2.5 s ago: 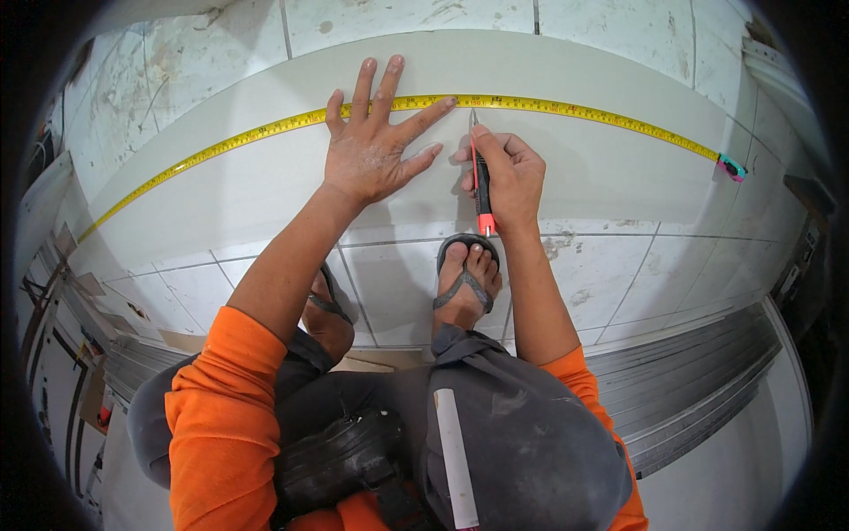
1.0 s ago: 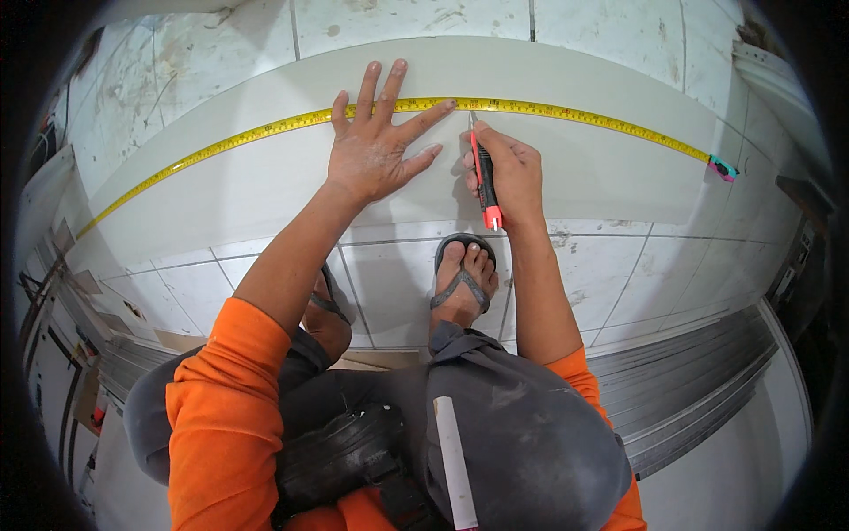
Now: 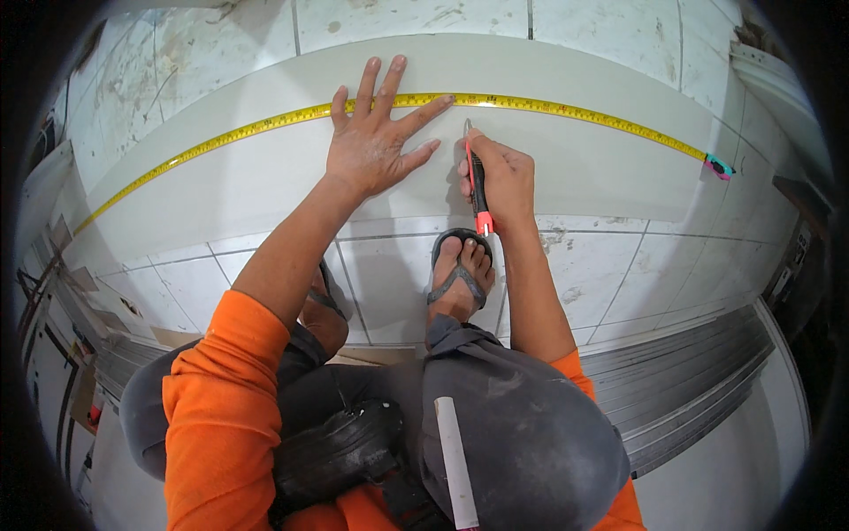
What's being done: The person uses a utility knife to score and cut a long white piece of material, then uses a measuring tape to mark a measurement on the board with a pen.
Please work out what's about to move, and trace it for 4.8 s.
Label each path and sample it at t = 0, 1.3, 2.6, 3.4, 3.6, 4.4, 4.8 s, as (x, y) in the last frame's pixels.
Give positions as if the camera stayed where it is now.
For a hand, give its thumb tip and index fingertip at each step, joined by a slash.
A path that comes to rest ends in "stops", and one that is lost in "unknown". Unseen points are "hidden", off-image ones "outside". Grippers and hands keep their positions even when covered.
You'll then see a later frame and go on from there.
red and black utility knife: (478, 182) (482, 183) (505, 194) (551, 221) stops
yellow tape measure with teal and pink case: (718, 166) (718, 166) (718, 166) (710, 158) (708, 163) (700, 178) (495, 150)
right hand: (472, 132)/(458, 152) (475, 132)/(463, 153) (507, 148)/(486, 160) (696, 154)/(720, 148) (703, 158)/(715, 153) (696, 178)/(704, 169) (488, 156)/(509, 139)

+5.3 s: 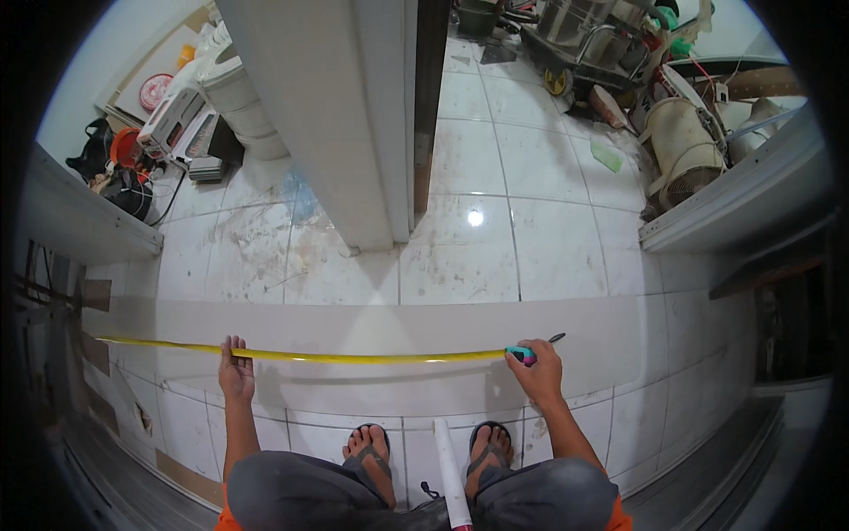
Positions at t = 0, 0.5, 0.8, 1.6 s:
yellow tape measure with teal and pink case: (521, 354) (512, 359) (502, 378) (605, 405)
left hand: (221, 345)/(229, 335) (308, 339)/(316, 339) (364, 365)/(373, 370) (333, 364)/(340, 364)
right hand: (510, 357)/(522, 345) (506, 361)/(519, 350) (489, 380)/(505, 373) (596, 408)/(614, 399)

